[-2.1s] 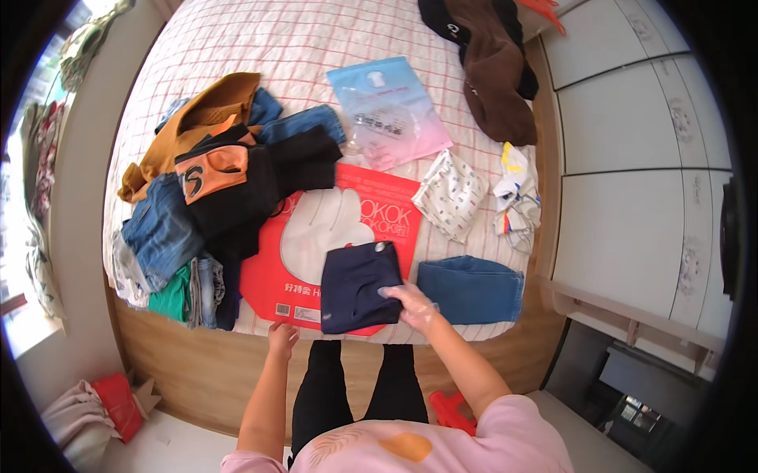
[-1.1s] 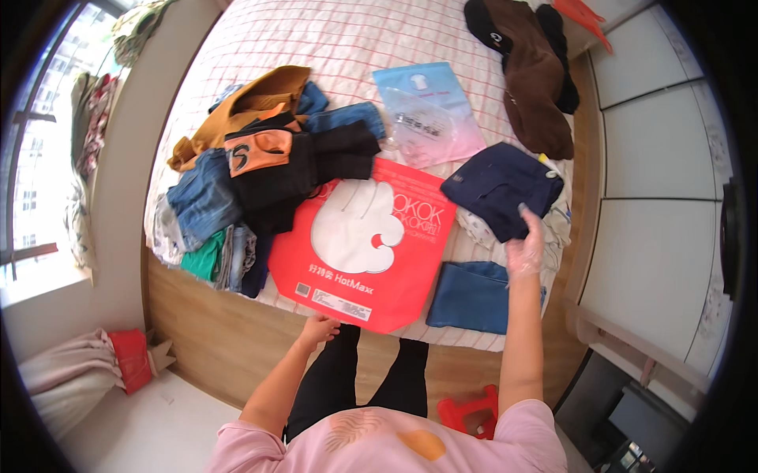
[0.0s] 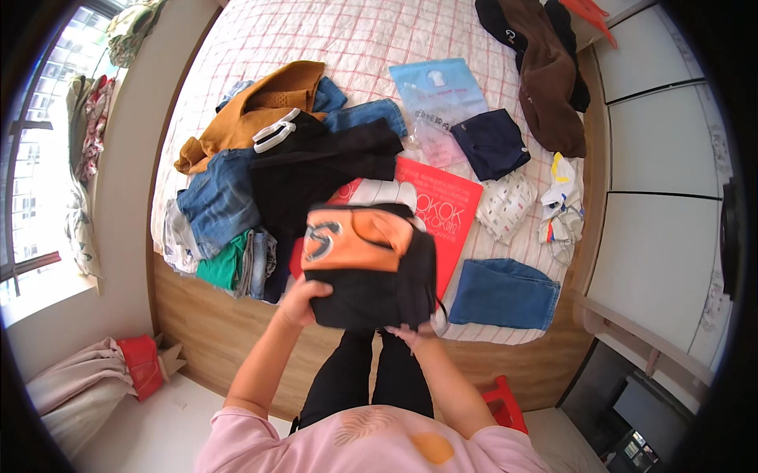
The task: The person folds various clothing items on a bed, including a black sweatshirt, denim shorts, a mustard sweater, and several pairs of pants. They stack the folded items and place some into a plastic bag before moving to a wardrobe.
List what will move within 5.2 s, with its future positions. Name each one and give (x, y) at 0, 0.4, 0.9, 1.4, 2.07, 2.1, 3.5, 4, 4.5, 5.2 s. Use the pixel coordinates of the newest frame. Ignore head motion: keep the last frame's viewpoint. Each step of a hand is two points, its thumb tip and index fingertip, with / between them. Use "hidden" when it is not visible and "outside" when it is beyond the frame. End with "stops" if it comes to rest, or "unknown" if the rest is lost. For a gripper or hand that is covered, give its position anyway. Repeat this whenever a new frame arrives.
black and orange SPACE pants: (370, 265) (402, 301) (400, 312) (397, 304) (452, 329) (455, 333) (483, 366) (510, 302) stops
left hand: (327, 290)/(341, 259) (362, 316)/(346, 285) (402, 335)/(375, 301) (312, 329)/(316, 303) (426, 396)/(431, 352) (425, 395)/(433, 356) (392, 322)/(403, 315) (459, 290)/(457, 281) (452, 300)/(435, 276) (449, 317)/(434, 291)
right hand: (412, 296)/(400, 294) (435, 291)/(416, 284) (415, 304)/(401, 298) (467, 283)/(458, 278) (441, 362)/(445, 332) (449, 361)/(446, 337) (546, 392)/(539, 380) (554, 317)/(549, 307) (549, 311)/(558, 303) (571, 327)/(573, 323)

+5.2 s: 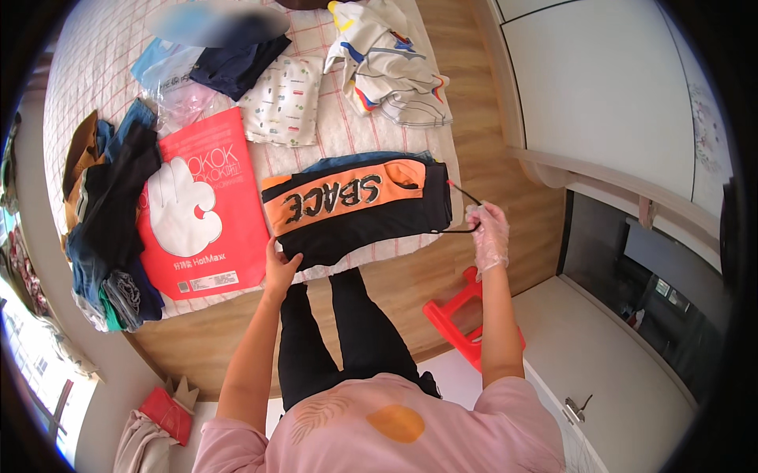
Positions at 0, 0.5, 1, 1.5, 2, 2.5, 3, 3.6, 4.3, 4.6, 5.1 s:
black and orange SPACE pants: (358, 208) (364, 206) (371, 198) (384, 206) (405, 208) (365, 200) (362, 205) (350, 207) stops
black pants with white waistband: (116, 199) (116, 199) (116, 199) (116, 199) (116, 199) (116, 199) (116, 199) (116, 199) (121, 198) (135, 261) (134, 387)
left hand: (300, 258)/(274, 236) (372, 242)/(383, 229) (424, 212)/(444, 208) (410, 213)/(426, 212) (360, 236)/(391, 225) (418, 234)/(439, 225) (302, 224)/(292, 196) (188, 241)/(177, 234) (103, 220)/(95, 214) (153, 334)/(138, 317) (92, 405)/(76, 401)
right hand: (477, 210)/(481, 202) (475, 242)/(479, 236) (407, 236)/(406, 238) (432, 259)/(427, 258) (446, 265)/(443, 262) (386, 231)/(387, 222) (410, 203)/(422, 176) (365, 210)/(364, 199) (197, 296)/(196, 282) (119, 267)/(137, 228) (91, 424)/(75, 385)

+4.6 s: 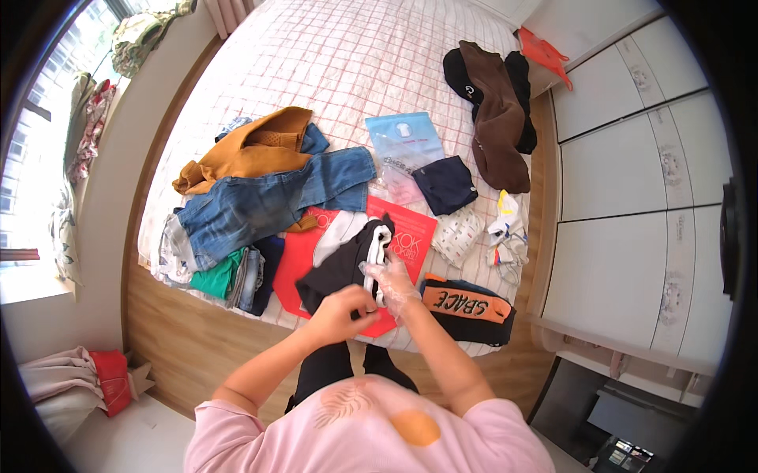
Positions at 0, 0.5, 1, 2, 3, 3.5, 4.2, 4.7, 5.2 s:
black pants with white waistband: (346, 266) (445, 345) (509, 360) (663, 170) (614, 185) (609, 179) outside outside (523, 446)
left hand: (366, 326)/(371, 307) (428, 341)/(440, 329) (567, 339)/(580, 320) (401, 270)/(383, 242) (386, 287)/(390, 280) (324, 239)/(343, 248) (274, 220)/(297, 203) (513, 437)/(538, 345) (452, 407)/(506, 328)
right hand: (366, 264)/(381, 250) (479, 341)/(460, 316) (562, 397)/(570, 345) unknown

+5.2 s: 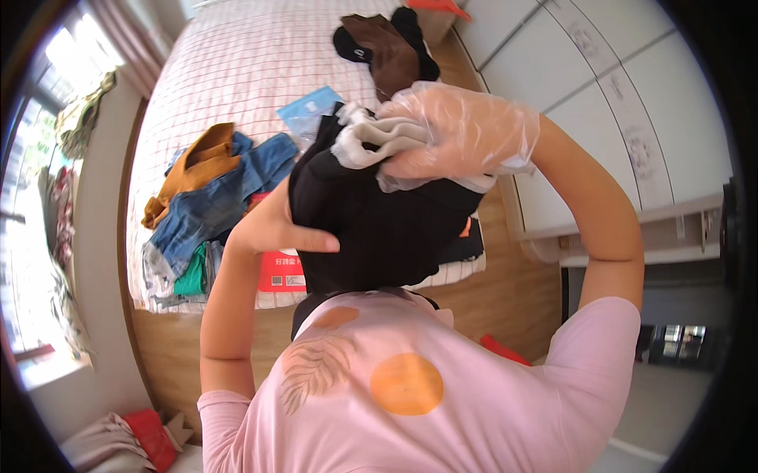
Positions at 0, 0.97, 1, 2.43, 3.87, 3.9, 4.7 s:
black pants with white waistband: (373, 213) (476, 203) (479, 203) (429, 243) (437, 239) stops
jeans with grey waistband: (213, 210) (213, 210) (213, 210) (213, 210) (215, 224) (220, 220) (318, 119)
left hand: (338, 242)/(344, 150) (485, 186)/(471, 164) (491, 189)/(473, 169) (376, 256)/(371, 250) (170, 279)/(175, 283) (172, 278)/(177, 279) (277, 138)/(205, 77)
right hand: (401, 176)/(383, 159) (552, 150)/(537, 125) (575, 145)/(553, 128) (476, 259)/(473, 251) (362, 265)/(361, 264) (360, 264)/(359, 264) (308, 49)/(281, 33)

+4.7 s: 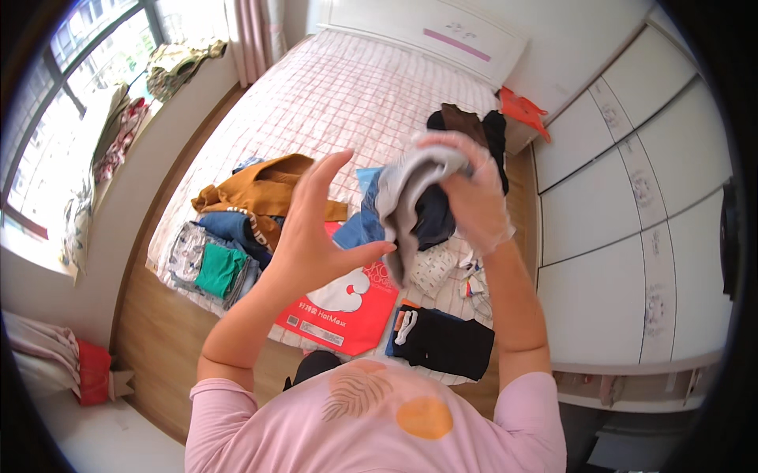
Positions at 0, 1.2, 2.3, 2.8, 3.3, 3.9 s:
jeans with grey waistband: (400, 213) (477, 161) (545, 222) (545, 210) (509, 275) (393, 358)
left hand: (383, 240)/(346, 154) (570, 62)/(562, 75) (593, 154)/(577, 103) (380, 281)/(373, 273) (420, 393)/(437, 385) (351, 330)/(355, 339)
right hand: (436, 173)/(422, 147) (628, 174)/(615, 152) (667, 228)/(667, 174) (703, 196)/(691, 143) (577, 202)/(574, 178) (402, 334)/(405, 331)

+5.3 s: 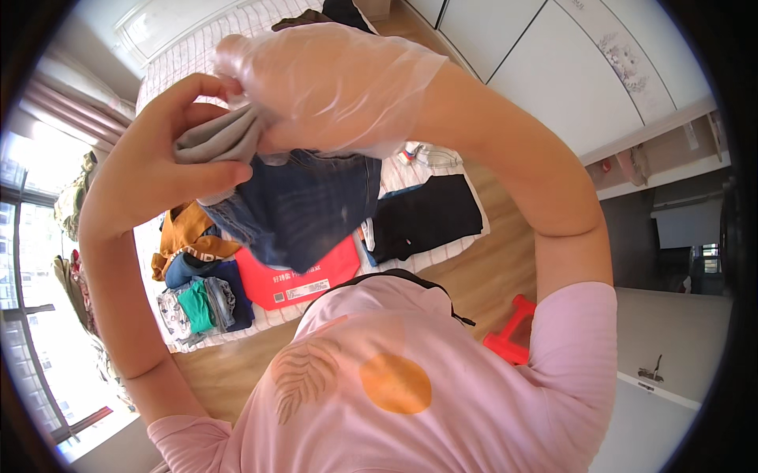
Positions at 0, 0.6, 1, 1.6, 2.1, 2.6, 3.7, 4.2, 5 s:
jeans with grey waistband: (296, 201) (396, 143) (427, 195) (416, 220) (409, 216) stops
mustard sweater: (189, 236) (189, 236) (189, 236) (189, 236) (189, 236) (189, 236) (200, 209) (220, 143) (186, 160)
plain blue jeans: (184, 270) (184, 270) (184, 270) (184, 270) (184, 270) (184, 270) (184, 270) (188, 242) (207, 239)
left hand: (249, 169)/(243, 92) (318, 208)/(353, 206) (329, 234)/(341, 223) (369, 238)/(369, 233) (389, 233)/(381, 215) (306, 247)/(300, 241) (248, 239)/(239, 234) (194, 269)/(184, 262) (231, 321)/(220, 306)
right hand: (271, 138)/(258, 86) (398, 110)/(377, 67) (500, 153)/(492, 148) (468, 203)/(468, 203) (452, 205)/(454, 188) (434, 192)/(433, 184) (243, 208)/(249, 213) (218, 99)/(229, 95) (213, 193)/(222, 187)

